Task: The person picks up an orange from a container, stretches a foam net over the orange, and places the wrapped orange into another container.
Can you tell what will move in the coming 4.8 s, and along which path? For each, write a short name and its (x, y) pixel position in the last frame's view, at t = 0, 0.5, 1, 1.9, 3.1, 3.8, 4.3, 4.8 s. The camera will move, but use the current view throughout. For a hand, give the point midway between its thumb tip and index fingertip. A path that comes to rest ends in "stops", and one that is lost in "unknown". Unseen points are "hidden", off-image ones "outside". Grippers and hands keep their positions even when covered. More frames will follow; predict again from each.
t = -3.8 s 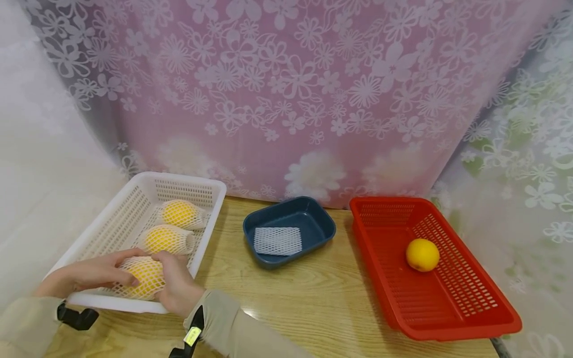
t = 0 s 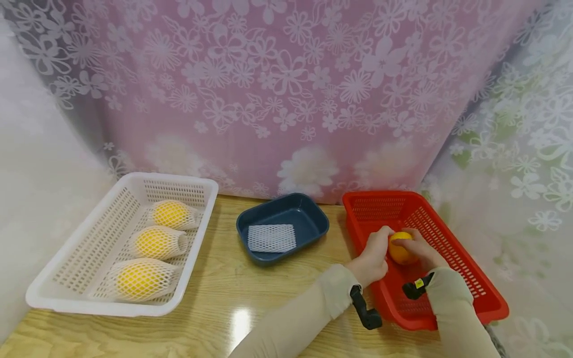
orange: (402, 248) (402, 265) (404, 268) (390, 227) (298, 266) (282, 281) (284, 284) (284, 288)
left hand: (399, 232) (391, 246) (397, 244) (392, 215) (306, 253) (283, 268) (285, 273) (291, 283)

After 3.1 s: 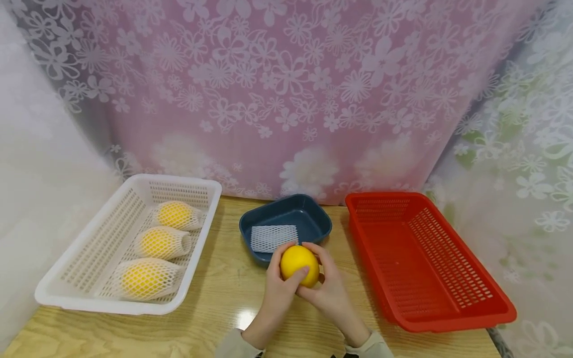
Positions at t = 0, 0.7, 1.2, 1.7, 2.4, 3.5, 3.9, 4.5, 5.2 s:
orange: (299, 266) (284, 280) (286, 283) (286, 288) (284, 291) stops
left hand: (308, 253) (285, 269) (287, 273) (293, 283) (294, 290) (292, 286) (295, 290) stops
right hand: (303, 264) (297, 275) (300, 276) (297, 281) (293, 289) (290, 282) (289, 283) (307, 272) (310, 247)

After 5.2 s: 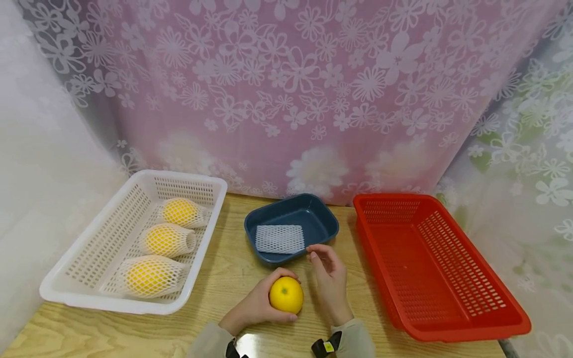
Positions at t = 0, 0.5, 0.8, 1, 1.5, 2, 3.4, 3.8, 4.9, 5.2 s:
white foam net sleeve: (280, 239) (280, 239) (279, 239) (279, 239) (277, 242) (276, 240) (325, 275) (323, 293) (322, 303) (302, 312)
right hand: (316, 249) (302, 226) (295, 234) (294, 237) (296, 238) (297, 236) (319, 263) (311, 280) (309, 277) (306, 276)

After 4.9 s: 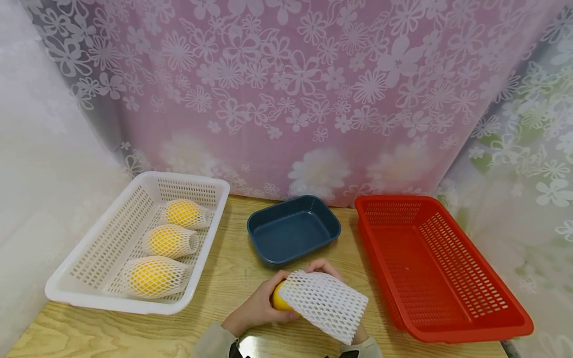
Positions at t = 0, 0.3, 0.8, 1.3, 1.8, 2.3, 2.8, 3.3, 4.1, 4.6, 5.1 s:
white foam net sleeve: (324, 303) (304, 312) (286, 312) (291, 312) (291, 307) (275, 311) (283, 309) (290, 311) (295, 317) (299, 288) (295, 287)
left hand: (304, 295) (301, 290) (298, 282) (299, 283) (285, 280) (265, 276) (269, 272) (276, 281) (281, 295) (291, 267) (290, 269)
right hand: (311, 277) (308, 277) (296, 282) (294, 285) (298, 281) (304, 284) (305, 283) (325, 288) (315, 292) (326, 266) unknown

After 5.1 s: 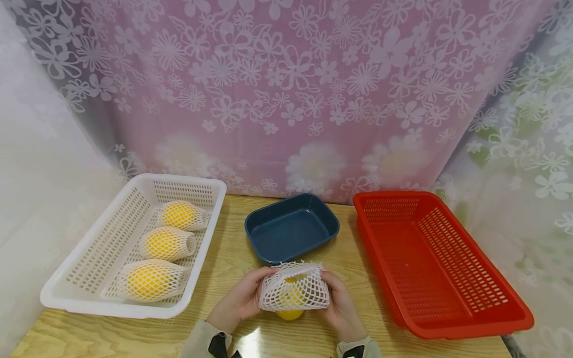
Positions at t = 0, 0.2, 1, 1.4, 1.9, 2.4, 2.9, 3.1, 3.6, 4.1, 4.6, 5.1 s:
white foam net sleeve: (294, 287) (292, 288) (291, 292) (289, 293) (289, 295) (290, 296) (290, 297) (289, 297) (291, 300) (292, 300) (292, 299) (288, 295)
left hand: (289, 269) (288, 269) (282, 271) (282, 275) (280, 281) (281, 280) (280, 278) (279, 278) (274, 278) (297, 292) (302, 299) (298, 292)

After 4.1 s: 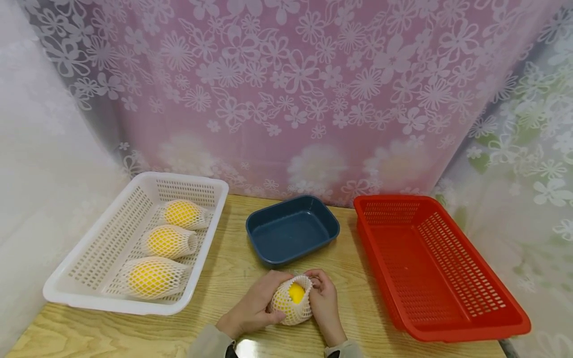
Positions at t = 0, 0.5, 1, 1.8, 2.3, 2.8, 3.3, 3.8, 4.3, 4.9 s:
orange: (291, 301) (291, 301) (287, 296) (283, 292) (284, 291) (284, 291) (282, 295) (283, 295) (284, 296) (278, 293)
white foam net sleeve: (292, 300) (292, 300) (288, 295) (284, 292) (285, 292) (285, 292) (283, 297) (284, 297) (283, 296) (278, 294)
left hand: (297, 292) (302, 299) (298, 292) (291, 276) (292, 276) (289, 274) (292, 283) (292, 288) (287, 280) (276, 267)
right hand: (310, 278) (310, 278) (304, 278) (300, 278) (303, 277) (301, 277) (299, 282) (300, 281) (299, 280) (300, 290)

